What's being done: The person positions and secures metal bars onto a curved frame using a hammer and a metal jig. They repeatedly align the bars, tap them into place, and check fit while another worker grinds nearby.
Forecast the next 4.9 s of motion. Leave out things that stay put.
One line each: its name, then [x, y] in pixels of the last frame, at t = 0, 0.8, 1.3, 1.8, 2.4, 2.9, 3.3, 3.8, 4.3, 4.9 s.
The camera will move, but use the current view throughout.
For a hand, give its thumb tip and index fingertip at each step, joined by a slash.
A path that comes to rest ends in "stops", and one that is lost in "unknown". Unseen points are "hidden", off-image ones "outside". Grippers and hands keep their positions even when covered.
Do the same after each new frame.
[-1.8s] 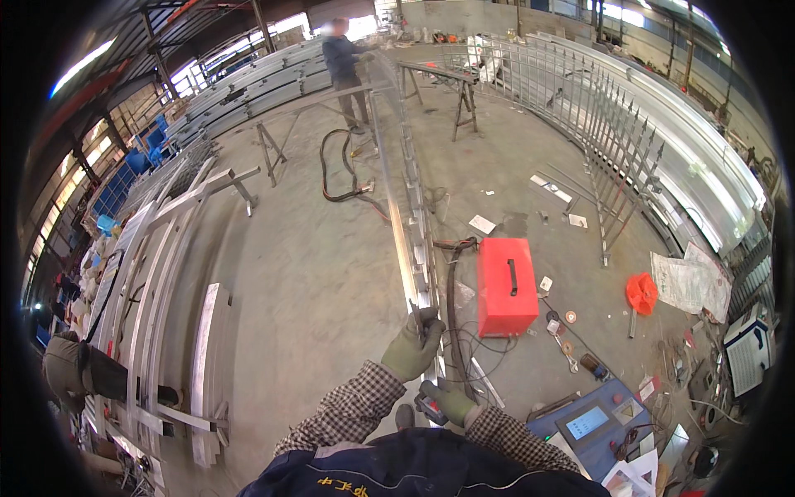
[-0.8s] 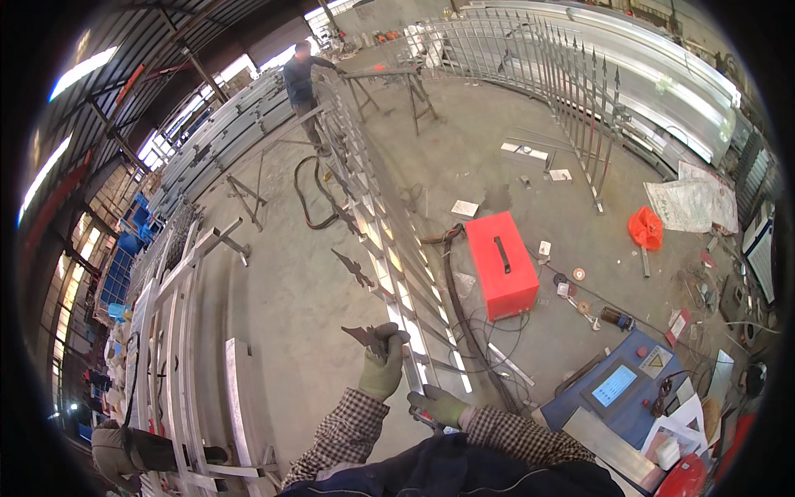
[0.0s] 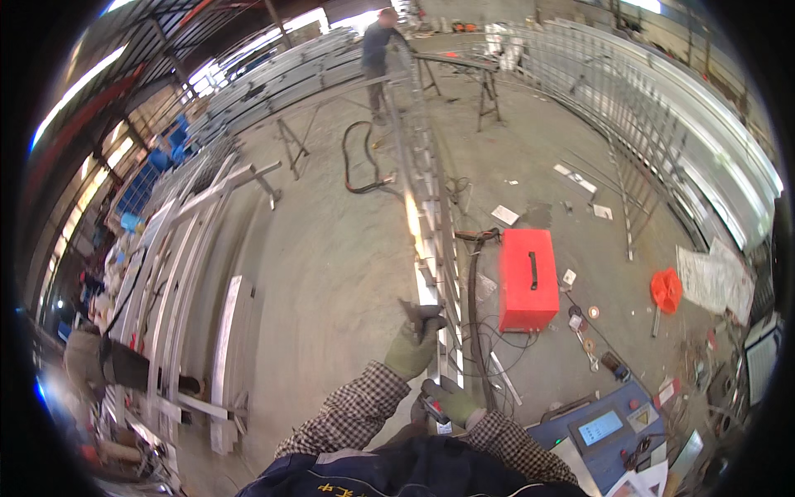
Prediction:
long metal fence panel with spear tips: [429, 205] [385, 189] [378, 159] [389, 122] [388, 101] [391, 98] [400, 110] [401, 103] [402, 95] [397, 102]
grey and red tape measure: [434, 409] [447, 414] [433, 409] hidden hidden hidden [387, 272] [399, 137] [411, 123] [413, 108]
left hand: [434, 322]/[437, 314] [469, 351]/[474, 334] [408, 258]/[421, 248] [426, 132]/[415, 123] [438, 131]/[443, 125] [438, 142]/[445, 135] [437, 141]/[444, 132] [424, 144]/[438, 135] [415, 88]/[416, 77] [434, 84]/[441, 84]
right hand: [426, 383]/[425, 392] [475, 392]/[458, 396] [470, 410]/[445, 401] [474, 439]/[451, 426] [494, 447]/[477, 435] [476, 353]/[465, 348] [405, 268]/[404, 265] [404, 125]/[424, 133] [419, 118]/[421, 117] [414, 104]/[425, 104]

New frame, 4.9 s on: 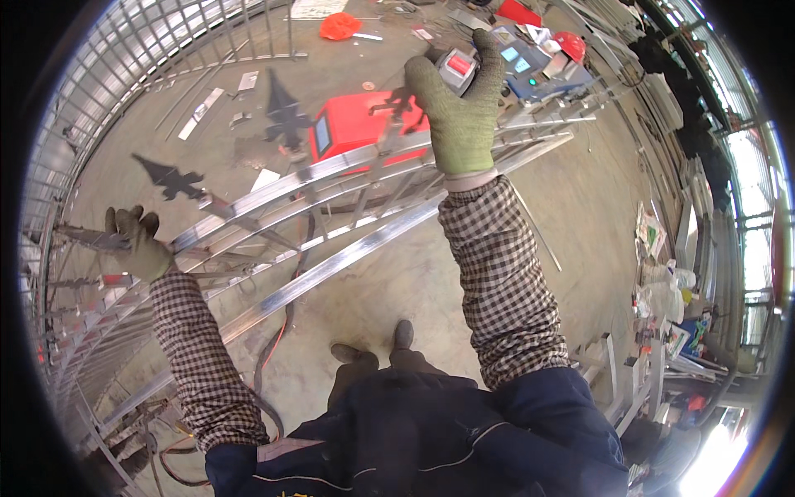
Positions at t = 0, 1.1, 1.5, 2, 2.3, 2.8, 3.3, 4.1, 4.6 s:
long metal fence panel with spear tips: [211, 280] [131, 320] [135, 318] [133, 326] [130, 316] [125, 325] [125, 325] [130, 315] [130, 328]
grey and red tape measure: [457, 70] [564, 101] [570, 100] [570, 102] [566, 103] [571, 102] [572, 102] [563, 107] [556, 102]
left hand: [119, 211]/[115, 208] [123, 193]/[132, 188] [140, 186]/[153, 180] [140, 189]/[153, 186] [137, 189]/[150, 187] [129, 188]/[141, 183] [138, 182]/[150, 180] [145, 182]/[143, 182] [157, 183]/[158, 188]
right hand: [416, 77]/[468, 40] [587, 99]/[558, 81] [591, 103]/[565, 84] [592, 102]/[564, 84] [586, 105]/[558, 87] [592, 101]/[571, 86] [595, 103]/[571, 85] [586, 108]/[560, 94] [584, 107]/[564, 96]

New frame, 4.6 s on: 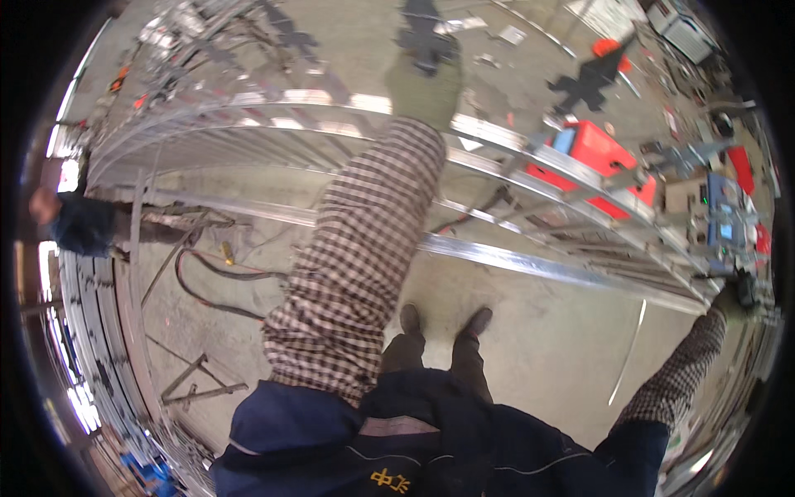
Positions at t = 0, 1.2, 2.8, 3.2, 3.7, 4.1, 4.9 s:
long metal fence panel with spear tips: [280, 143] [249, 161] [204, 147] [202, 141] [214, 139] [213, 141] [288, 156]
grey and red tape measure: [744, 288] [636, 108] [684, 129] [700, 146] [719, 170] [695, 143] [646, 133]
left hand: [453, 46]/[441, 51] [248, 57]/[216, 53] [295, 48]/[279, 48] [297, 50]/[282, 51] [302, 58]/[293, 50] [301, 49]/[291, 47] [278, 61]/[276, 57]
right hand: [754, 312]/[752, 291] [662, 99]/[639, 78] [712, 146]/[693, 101] [726, 165]/[710, 119] [745, 190]/[736, 146] [727, 163]/[713, 114] [694, 148]/[677, 111]

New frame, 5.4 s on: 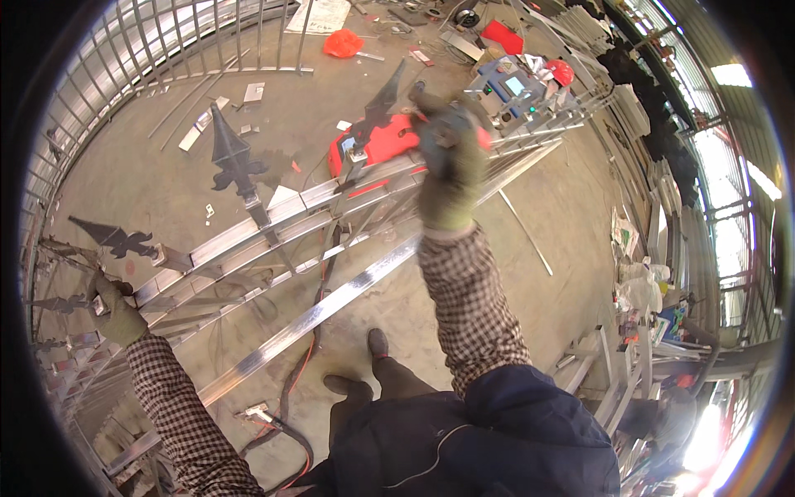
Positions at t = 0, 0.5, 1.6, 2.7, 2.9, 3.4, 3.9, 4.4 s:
long metal fence panel with spear tips: [205, 298] [211, 275] [191, 306] [168, 328] [173, 322] [253, 270] [230, 282] [238, 273]
grey and red tape measure: [445, 137] [518, 130] [516, 118] [517, 116] [516, 117] [509, 109] [413, 292] [407, 325]
left hand: [105, 274]/[102, 272] [95, 289]/[95, 298] [155, 291]/[123, 292] [262, 181]/[246, 207] [259, 184]/[237, 207] [265, 183]/[234, 191] [263, 173]/[228, 177] [258, 174]/[230, 185]
right hand: [454, 134]/[451, 108] [545, 125]/[524, 108] [546, 114]/[531, 95] [540, 116]/[516, 90] [544, 119]/[510, 90] [539, 110]/[511, 90] [420, 273]/[404, 271] [391, 303]/[379, 297]

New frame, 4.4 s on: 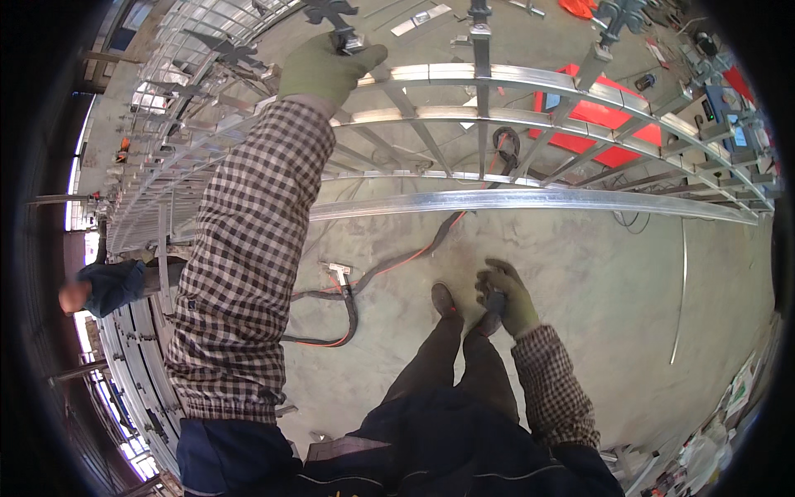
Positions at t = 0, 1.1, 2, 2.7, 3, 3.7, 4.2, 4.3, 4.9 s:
long metal fence panel with spear tips: [329, 143] [268, 141] [215, 183] [260, 179] [315, 154] [266, 171] [258, 166] [250, 170] [222, 179]
grey and red tape measure: [493, 304] [453, 258] [649, 39] [655, 32] [667, 25] [656, 26] [647, 39] stops
left hand: [388, 49]/[361, 55] [379, 37]/[356, 52] [385, 55]/[368, 60] [422, 331]/[418, 328] [413, 331]/[415, 335] [433, 284]/[434, 272] [489, 152]/[470, 129] [495, 161]/[477, 130] [443, 281]/[442, 275]
right hand: [494, 271]/[491, 256] [434, 241]/[438, 234] [624, 28]/[620, 33] [630, 19]/[630, 21] [644, 13]/[643, 14] [629, 7]/[633, 25] [625, 18]/[626, 34] [626, 24]/[630, 33] [627, 23]/[624, 35]

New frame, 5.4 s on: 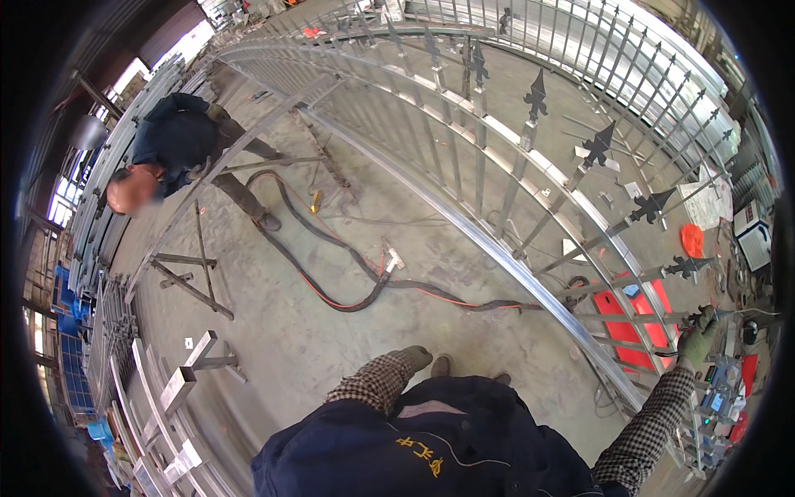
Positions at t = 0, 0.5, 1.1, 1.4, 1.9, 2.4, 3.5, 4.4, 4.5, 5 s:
long metal fence panel with spear tips: [416, 130] [411, 123] [413, 119] [407, 119] [427, 106] [408, 116] [421, 118] [393, 101] [397, 104] [390, 110]
grey and red tape measure: [704, 319] [704, 321] [705, 332] [704, 342] [695, 359] hidden [683, 366] [502, 138] [507, 138] [531, 128]
left hand: [432, 358]/[426, 357] [458, 339]/[453, 338] [489, 260]/[485, 254] [506, 113]/[479, 103] [524, 102]/[530, 99] [545, 116]/[558, 138] [551, 110]/[560, 136] [563, 126]/[559, 140] [565, 138]/[561, 145] [578, 147]/[573, 148]
right hand: [705, 311]/[708, 309] [708, 312]/[704, 311] [704, 325]/[709, 321] [698, 342]/[707, 326] [695, 349]/[700, 340] [694, 370]/[706, 360] [694, 349]/[704, 347] [489, 144]/[506, 131] [494, 139]/[511, 127] [515, 119]/[535, 117]

